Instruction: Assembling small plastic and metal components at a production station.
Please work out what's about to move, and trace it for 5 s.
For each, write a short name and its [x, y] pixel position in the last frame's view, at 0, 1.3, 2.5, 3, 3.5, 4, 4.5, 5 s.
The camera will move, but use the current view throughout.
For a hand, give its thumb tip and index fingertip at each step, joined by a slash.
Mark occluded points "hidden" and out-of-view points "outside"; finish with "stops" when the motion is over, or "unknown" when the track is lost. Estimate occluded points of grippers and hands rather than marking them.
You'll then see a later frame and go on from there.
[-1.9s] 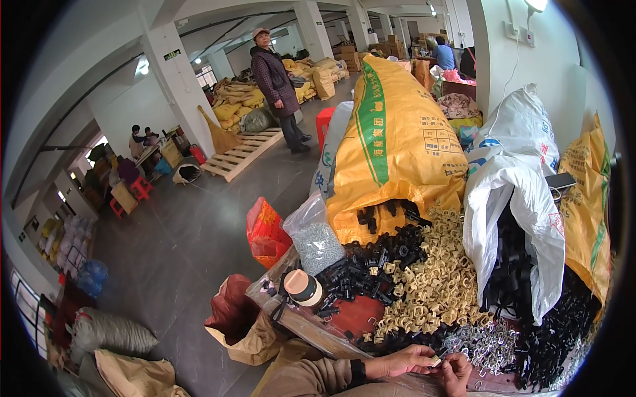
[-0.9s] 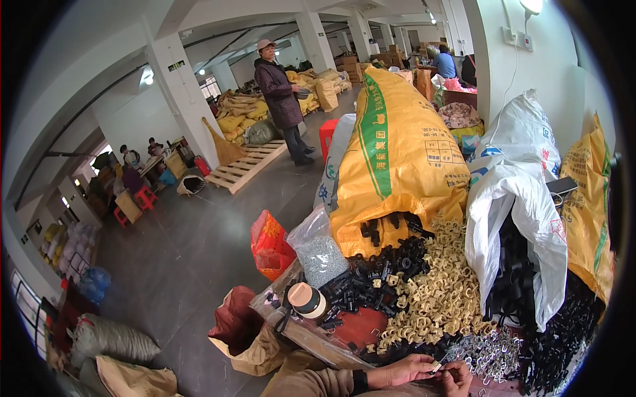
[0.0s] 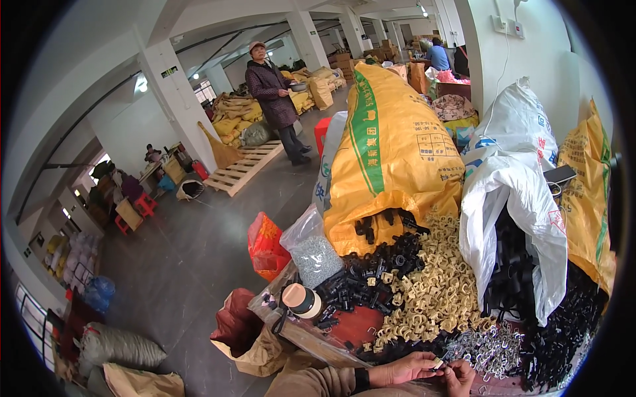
black tubular plastic housing with lever: hidden hidden hidden hidden [503, 291] [492, 346] [459, 370] [449, 379]
right hand: [448, 372]/[449, 368] [446, 378]/[451, 376] [441, 376]/[449, 363] [484, 355]/[489, 346] [500, 297]/[514, 284] [484, 353]/[495, 341] [449, 379]/[457, 360] [443, 387]/[451, 367]

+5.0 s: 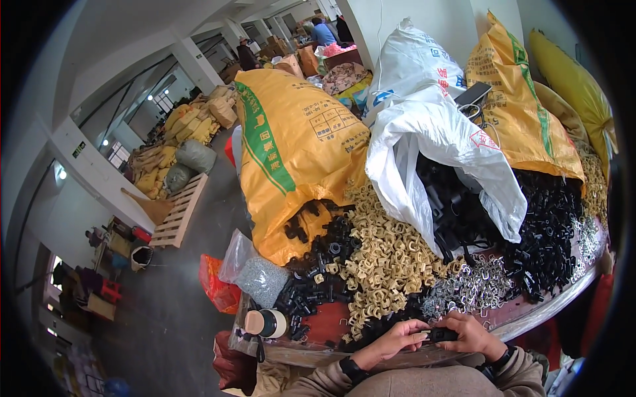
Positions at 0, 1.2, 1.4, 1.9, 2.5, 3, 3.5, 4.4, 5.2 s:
black tubular plastic housing with lever: [443, 335] [434, 343] [437, 337] [439, 334] [440, 330] [442, 344] [438, 342] [518, 380] hidden
small black plastic stem: hidden hidden hidden hidden hidden hidden hidden [320, 299] [347, 334]
left hand: [425, 334]/[431, 329] [427, 335]/[434, 318] [430, 333]/[438, 317] [435, 328]/[440, 314] [433, 337]/[432, 309] [393, 325]/[395, 306] [330, 301]/[321, 288] [322, 301]/[319, 289] [349, 336]/[350, 322]
right hand: [440, 346]/[437, 324] [430, 363]/[418, 333] [432, 355]/[424, 324] [426, 352]/[430, 316] [431, 343]/[434, 313] [430, 360]/[430, 335] [429, 359]/[420, 332] [515, 385]/[525, 372] [433, 328]/[439, 324]

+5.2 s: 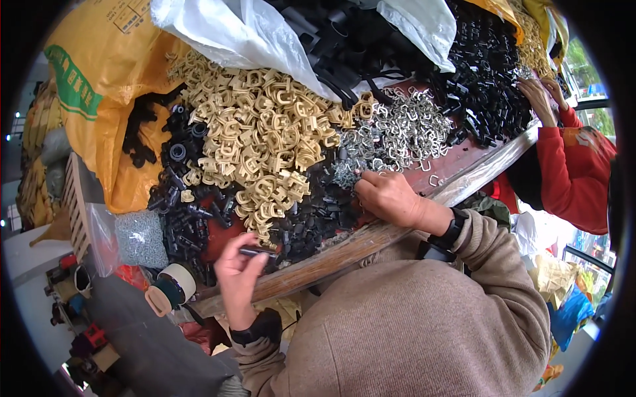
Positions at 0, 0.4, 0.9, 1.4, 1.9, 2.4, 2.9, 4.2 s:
small black plastic stem: [257, 252] [347, 272] [347, 231] [346, 194] [348, 189] [352, 196] [350, 190] [353, 195]
left hand: [262, 254]/[251, 235] [351, 281]/[363, 248] [364, 248]/[366, 221] [362, 200]/[351, 187] [364, 195]/[354, 188] [368, 205]/[359, 197] [367, 196]/[356, 191] [371, 202]/[362, 197]
right hand: [364, 198]/[370, 192] [363, 193]/[364, 189] [368, 185]/[368, 184] [362, 194]/[366, 188] [366, 194]/[362, 185] [376, 210]/[369, 205] [373, 198]/[364, 194] [383, 199]/[368, 183]

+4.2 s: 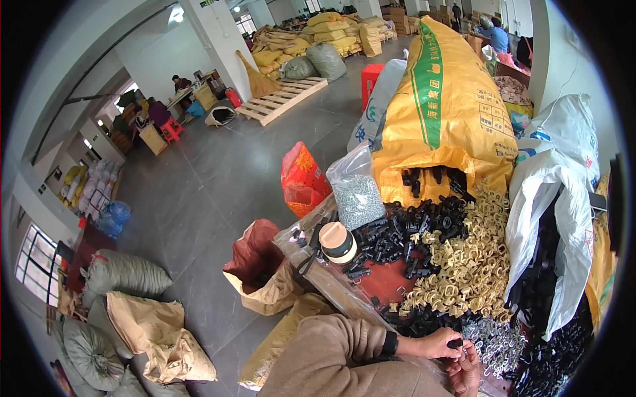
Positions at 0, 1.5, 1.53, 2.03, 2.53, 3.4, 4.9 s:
small black plastic stem: [455, 343] [451, 353] [451, 353] [458, 350] [456, 352] [455, 338] [478, 346]
left hand: [457, 355]/[455, 349] [462, 342]/[463, 348] [462, 343]/[463, 348] [457, 356]/[466, 353] [455, 357]/[464, 353] [456, 331]/[459, 333] [475, 345]/[478, 346]
right hand: [462, 360]/[463, 348] [457, 358]/[458, 353] [457, 358]/[458, 353] [455, 362]/[458, 356] [455, 361]/[458, 358] [495, 351]/[502, 346] [478, 355]/[484, 343]

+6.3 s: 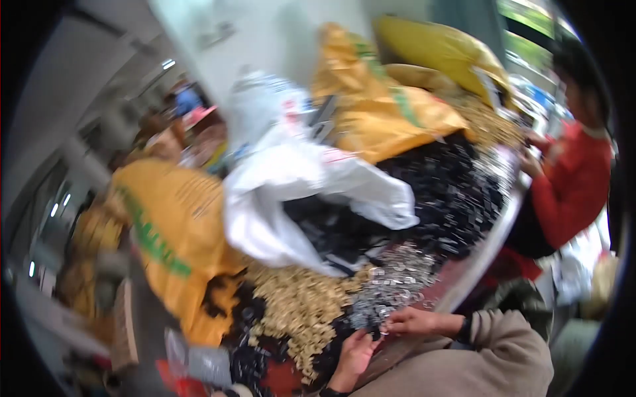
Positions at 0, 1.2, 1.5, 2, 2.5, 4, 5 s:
small black plastic stem: [376, 334] [379, 332] [382, 326] [386, 324] [388, 325] [363, 335] [368, 334]
beige plastic clip: hidden hidden hidden hidden hidden [372, 306] [369, 337]
left hand: [368, 335]/[374, 326] [372, 333]/[377, 324] [376, 330]/[383, 321] [380, 329]/[389, 323] [384, 331]/[391, 324] [360, 341]/[366, 334] [364, 340]/[370, 335]
right hand: [387, 328]/[391, 333] [399, 321]/[402, 323] [398, 320]/[401, 324] [395, 323]/[400, 322] [398, 330]/[399, 326] [376, 308]/[374, 306] [369, 320]/[371, 314]

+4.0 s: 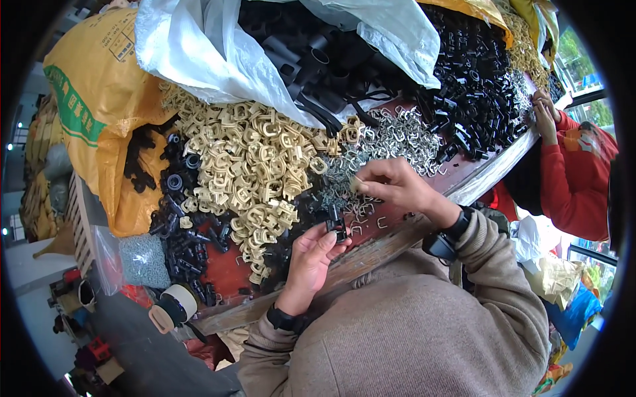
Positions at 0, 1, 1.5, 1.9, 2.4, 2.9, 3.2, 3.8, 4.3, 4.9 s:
beige plastic clip: [356, 185] [344, 230] [329, 234] [335, 226] [339, 223] [339, 227] [343, 228] [345, 230] [342, 230] [341, 235]
small black plastic cap: hidden hidden hidden [353, 191] [357, 213] [343, 235] [348, 235] [348, 223] hidden hidden
black tubular plastic housing with lever: hidden hidden hidden hidden hidden hidden hidden hidden [330, 100] [335, 82]
right hand: [361, 190]/[358, 185] [349, 206]/[351, 196] [337, 187]/[336, 174] [358, 194]/[352, 188] [363, 212]/[351, 207] [353, 237]/[349, 229] [355, 235]/[350, 222] [361, 230]/[355, 214] [357, 119]/[356, 105] [333, 89]/[338, 64]

